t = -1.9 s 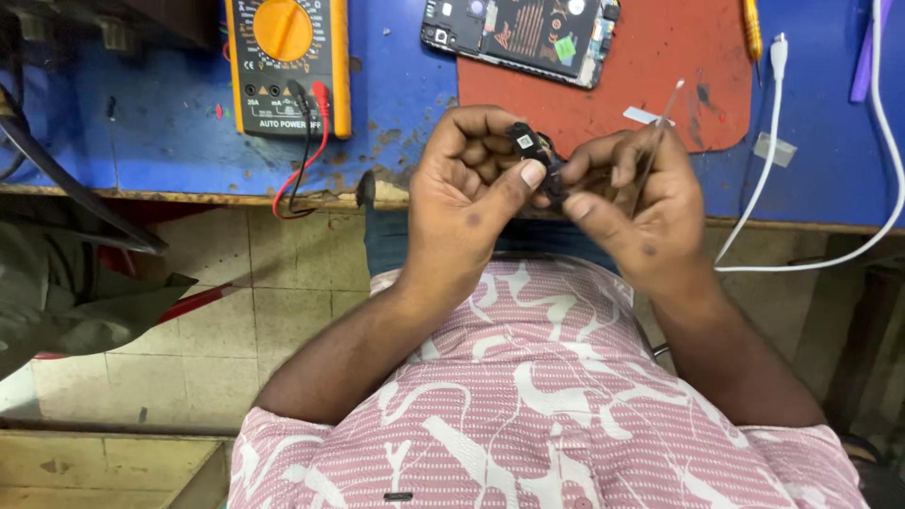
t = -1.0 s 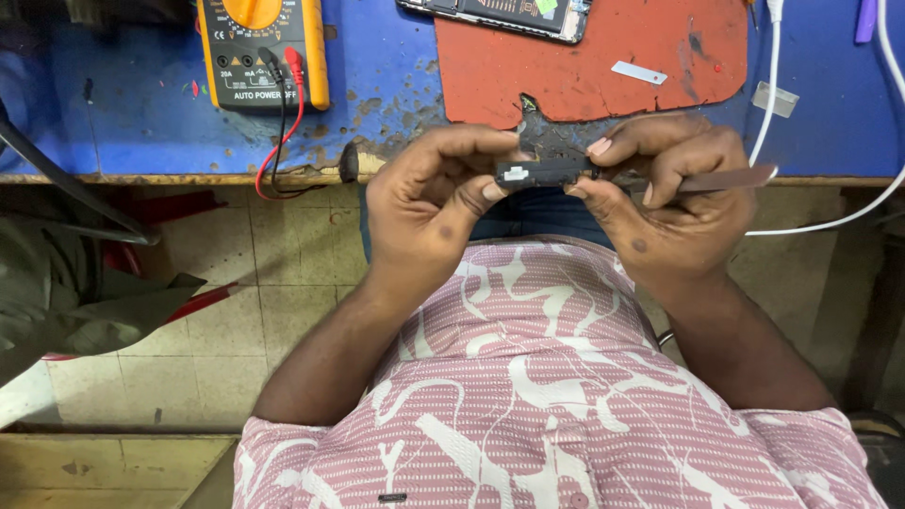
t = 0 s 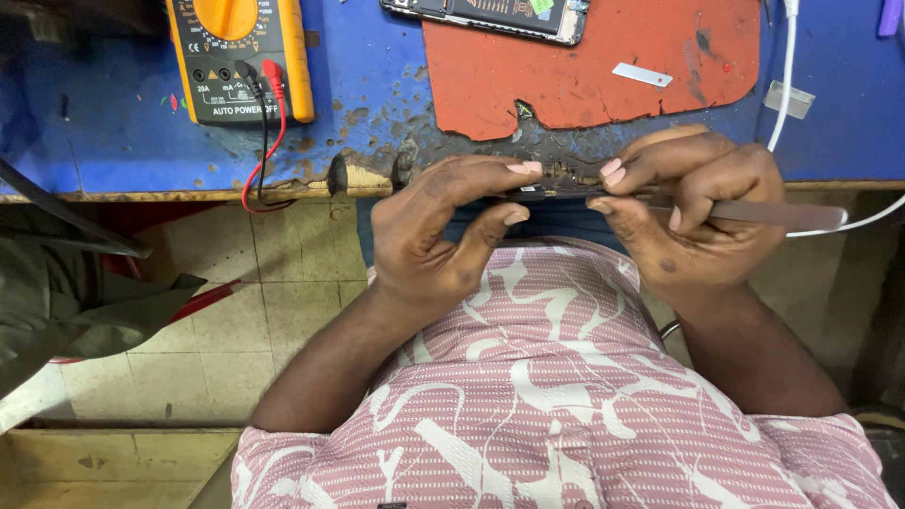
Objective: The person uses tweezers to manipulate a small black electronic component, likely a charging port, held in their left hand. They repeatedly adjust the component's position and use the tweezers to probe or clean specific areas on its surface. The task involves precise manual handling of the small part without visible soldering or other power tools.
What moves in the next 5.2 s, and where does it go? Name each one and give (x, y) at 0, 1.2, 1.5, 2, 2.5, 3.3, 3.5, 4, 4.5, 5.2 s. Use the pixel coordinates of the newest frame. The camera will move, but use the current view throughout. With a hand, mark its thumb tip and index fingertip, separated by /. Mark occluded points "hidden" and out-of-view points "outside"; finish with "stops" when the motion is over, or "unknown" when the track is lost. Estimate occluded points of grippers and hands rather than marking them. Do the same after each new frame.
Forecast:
small black electronic component: (560, 184) (542, 178) (548, 180) (551, 171) (537, 178) (542, 177) (544, 173) (520, 184) (524, 207) (524, 214)
metal tweezers: (735, 211) (661, 263) (653, 260) (700, 192) (645, 184) (653, 201) (660, 194) (645, 246) (646, 272) (648, 280)
left hand: (524, 206)/(515, 173) (509, 184)/(517, 150) (522, 192)/(530, 153) (525, 162)/(522, 111) (527, 161)/(538, 119) (527, 155)/(535, 115) (534, 157)/(532, 112) (516, 171)/(505, 157) (505, 176)/(491, 188) (490, 189)/(482, 206)
right hand: (603, 200)/(682, 199) (572, 198)/(636, 233) (566, 202)/(629, 233) (593, 168)/(648, 190) (551, 158)/(615, 185) (550, 163)/(620, 187) (561, 159)/(629, 184) (539, 189)/(610, 209) (543, 209)/(617, 229) (541, 216)/(612, 231)

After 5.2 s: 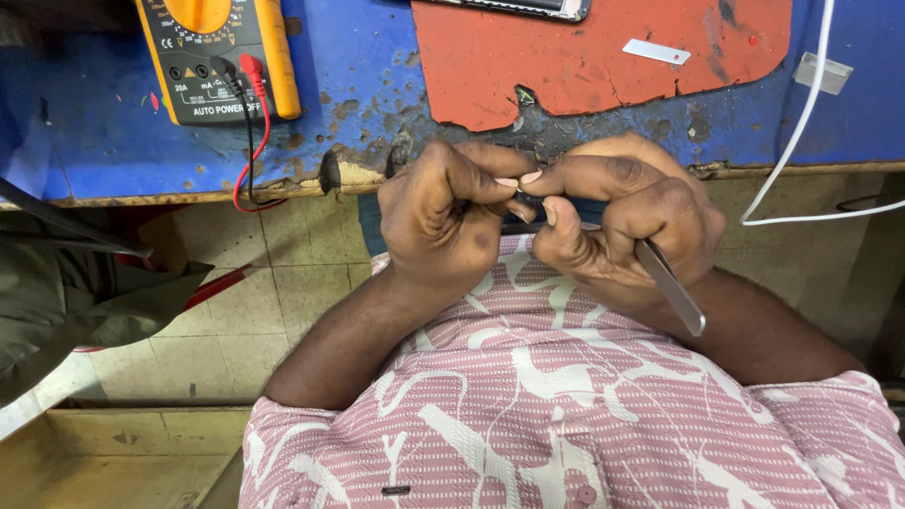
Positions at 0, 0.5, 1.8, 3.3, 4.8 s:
small black electronic component: (526, 198) (523, 216) (513, 187) (519, 211) (516, 220)
metal tweezers: (653, 263) (654, 299) (703, 219) (612, 333) (590, 339)
left hand: (492, 174)/(484, 191) (504, 178)/(480, 202) (503, 173)/(482, 168) (489, 189)/(486, 203) (494, 192)/(479, 220)
right hand: (543, 200)/(616, 213) (540, 224)/(618, 237) (608, 224)/(635, 186) (528, 302)/(563, 291) (513, 293)/(549, 297)

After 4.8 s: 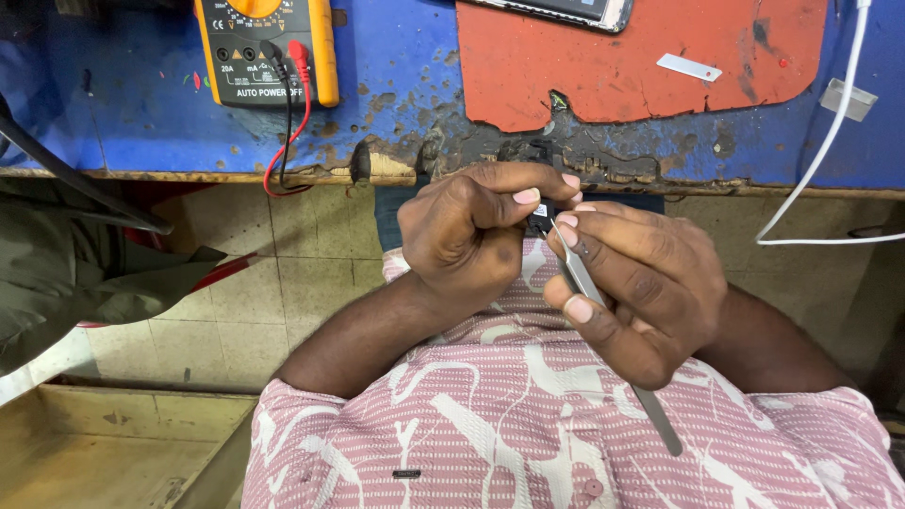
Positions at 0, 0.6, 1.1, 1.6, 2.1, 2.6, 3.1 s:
small black electronic component: (540, 216) (538, 209) (540, 214) (540, 211) (541, 210) (541, 196) (542, 204)
metal tweezers: (611, 334) (705, 293) (657, 326) (618, 326) (608, 324) (737, 280) (726, 251)
left hand: (519, 188)/(505, 213) (528, 178)/(503, 207) (524, 187)/(508, 208) (518, 188)/(507, 207) (519, 182)/(505, 208) (518, 169)/(507, 189) (513, 176)/(512, 190)
right hand: (534, 287)/(574, 290) (569, 276)/(615, 239) (549, 289)/(592, 274) (547, 278)/(568, 276) (533, 274)/(552, 269) (608, 270)/(655, 237) (604, 245)/(631, 216)

